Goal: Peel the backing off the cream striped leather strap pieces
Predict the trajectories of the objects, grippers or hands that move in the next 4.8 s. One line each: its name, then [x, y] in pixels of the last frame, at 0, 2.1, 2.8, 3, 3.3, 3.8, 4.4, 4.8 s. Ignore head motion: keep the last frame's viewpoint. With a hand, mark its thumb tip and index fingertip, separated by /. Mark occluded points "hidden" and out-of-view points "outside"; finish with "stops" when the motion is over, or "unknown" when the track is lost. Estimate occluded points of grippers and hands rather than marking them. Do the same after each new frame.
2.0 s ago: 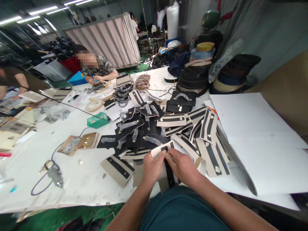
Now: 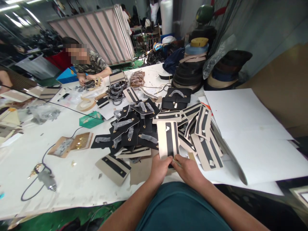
cream striped leather piece with black back: [168, 140] [204, 99] stops
cream striped leather piece with black back: [113, 169] [113, 168] [159, 162] [165, 162] [166, 161] [165, 156] [161, 157] [167, 154]
strip of tape with yellowish backing: [175, 160] [163, 157] [165, 152] [170, 151] [171, 150] [169, 155] [174, 160] [176, 159]
left hand: [173, 158]/[172, 156] [106, 165]/[104, 166] [159, 155]/[160, 154] [166, 156]/[168, 152] [169, 151]/[169, 148] [162, 141]/[162, 140] [160, 165]/[159, 164] [168, 158]/[169, 159]
right hand: [173, 161]/[175, 165] [166, 164]/[167, 166] [164, 153]/[168, 160] [168, 151]/[171, 159] [168, 151]/[173, 159] [168, 158]/[170, 164] [171, 163]/[175, 169] [173, 163]/[179, 171]

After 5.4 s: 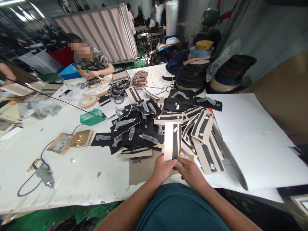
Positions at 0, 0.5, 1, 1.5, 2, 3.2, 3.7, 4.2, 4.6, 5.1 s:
cream striped leather piece with black back: [172, 141] [169, 137] [209, 105] stops
cream striped leather piece with black back: [144, 107] [144, 107] [144, 107] [146, 104] [154, 102] [175, 159] [169, 158] [165, 161] [165, 157] [172, 140]
strip of tape with yellowish backing: [183, 158] [192, 161] [187, 158] [188, 153] [183, 154] [186, 147] [182, 154] [180, 157] [184, 160] [180, 164]
left hand: [176, 160]/[177, 156] [178, 146]/[175, 143] [175, 116]/[174, 110] [144, 112]/[147, 109] [150, 100]/[151, 98] [180, 144]/[175, 142] [167, 144]/[164, 141] [171, 175]/[171, 172] [173, 170]/[173, 169] [180, 164]/[183, 164]
right hand: [175, 163]/[178, 169] [180, 175]/[186, 183] [188, 167]/[188, 174] [192, 153]/[195, 162] [189, 150]/[191, 160] [181, 148]/[185, 156] [182, 160]/[179, 159] [184, 162]/[186, 170] [184, 165]/[189, 173] [180, 163]/[185, 173]

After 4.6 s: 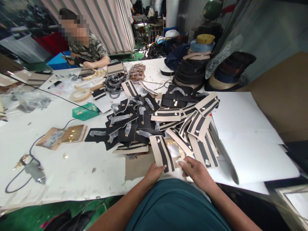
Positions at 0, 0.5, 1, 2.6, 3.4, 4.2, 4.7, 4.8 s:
cream striped leather piece with black back: [162, 154] [170, 137] [181, 135] [211, 115] stops
cream striped leather piece with black back: [150, 103] [150, 103] [150, 103] [145, 93] [184, 130] [177, 143] [163, 154] [164, 153]
strip of tape with yellowish backing: [181, 157] [177, 161] hidden [176, 139] [173, 143] [165, 159] [175, 160] [175, 161]
left hand: [169, 166]/[169, 165] [177, 161]/[180, 161] [186, 152]/[183, 152] [143, 93]/[144, 95] [168, 134]/[171, 138] [165, 141]/[162, 140] [150, 155]/[147, 147] [155, 152]/[153, 143]
right hand: [181, 162]/[185, 170] [177, 160]/[182, 169] [184, 159]/[184, 166] [184, 141]/[186, 152] [175, 139]/[180, 150] [164, 164]/[168, 169] [180, 157]/[179, 162] [181, 158]/[183, 165]

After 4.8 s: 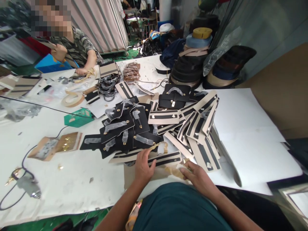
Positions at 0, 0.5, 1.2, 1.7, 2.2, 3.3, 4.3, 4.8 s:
cream striped leather piece with black back: [164, 159] [170, 158] [169, 167] [174, 166] [185, 145] [194, 117] stops
cream striped leather piece with black back: [139, 119] [139, 119] [139, 119] [139, 119] [139, 119] [136, 113] [171, 169] [174, 162]
strip of tape with yellowish backing: [176, 171] [178, 172] [183, 167] [184, 161] [174, 168] [174, 160] [184, 151] [184, 149]
left hand: [154, 160]/[152, 150] [171, 161]/[171, 159] [175, 163]/[180, 161] [183, 159]/[183, 159] [189, 128]/[188, 128] [136, 118]/[137, 111] [178, 157]/[178, 153] [182, 148]/[180, 144]
right hand: [182, 168]/[184, 174] [186, 170]/[184, 171] [183, 163]/[186, 170] [183, 161]/[185, 168] [178, 174]/[177, 177] [182, 165]/[186, 173] [186, 151]/[189, 161] [180, 150]/[188, 160]

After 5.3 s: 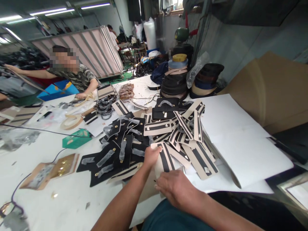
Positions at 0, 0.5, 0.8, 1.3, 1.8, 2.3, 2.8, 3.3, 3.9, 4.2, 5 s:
cream striped leather piece with black back: [163, 161] [159, 166] [160, 166] [161, 166] [162, 156] [163, 157] [164, 164] [166, 162] [170, 168] [169, 173] [169, 173]
strip of tape with yellowish backing: [175, 167] [176, 180] [175, 181] [178, 183] [175, 179] [180, 174] [176, 179] [179, 172] [176, 169] [176, 170] [178, 167]
left hand: [163, 148]/[162, 149] [158, 174]/[152, 171] [162, 174]/[158, 173] [167, 172]/[167, 169] [168, 171]/[169, 167] [169, 169]/[168, 166] [161, 163]/[158, 162] [160, 150]/[156, 151] [169, 159]/[163, 152] [156, 160]/[156, 151] [143, 161]/[147, 147]
right hand: [162, 177]/[164, 185] [175, 174]/[180, 181] [174, 173]/[177, 179] [174, 179]/[178, 183] [173, 176]/[180, 183] [169, 186]/[171, 190] [174, 180]/[176, 186] [176, 175]/[176, 179] [173, 168]/[175, 175] [174, 169]/[175, 173] [178, 165]/[181, 175]

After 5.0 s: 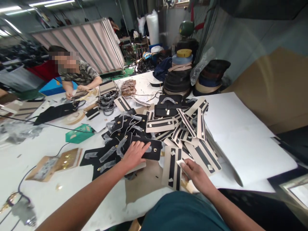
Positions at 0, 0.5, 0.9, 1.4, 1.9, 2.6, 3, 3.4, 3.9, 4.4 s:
cream striped leather piece with black back: [146, 148] [160, 156] [173, 163] [176, 167] [170, 157] [164, 166] [163, 163] [166, 150] [170, 146] [170, 154]
strip of tape with yellowish backing: [181, 164] [176, 157] [182, 157] [180, 151] [189, 164] [180, 169] [177, 175] [175, 171] [183, 170] [191, 169]
left hand: [146, 157]/[150, 144] [159, 168]/[167, 152] [170, 158]/[173, 153] [179, 155]/[181, 148] [169, 142]/[168, 142] [166, 178]/[163, 175] [168, 175]/[167, 170] [171, 170]/[171, 165] [175, 161]/[173, 157] [170, 151]/[167, 150]
right hand: [182, 163]/[184, 172] [177, 156]/[179, 164] [183, 155]/[187, 164] [177, 150]/[185, 159] [166, 173]/[170, 179] [181, 167]/[185, 174] [177, 172]/[184, 180] [175, 170]/[182, 177] [175, 170]/[176, 176] [185, 177]/[187, 184]

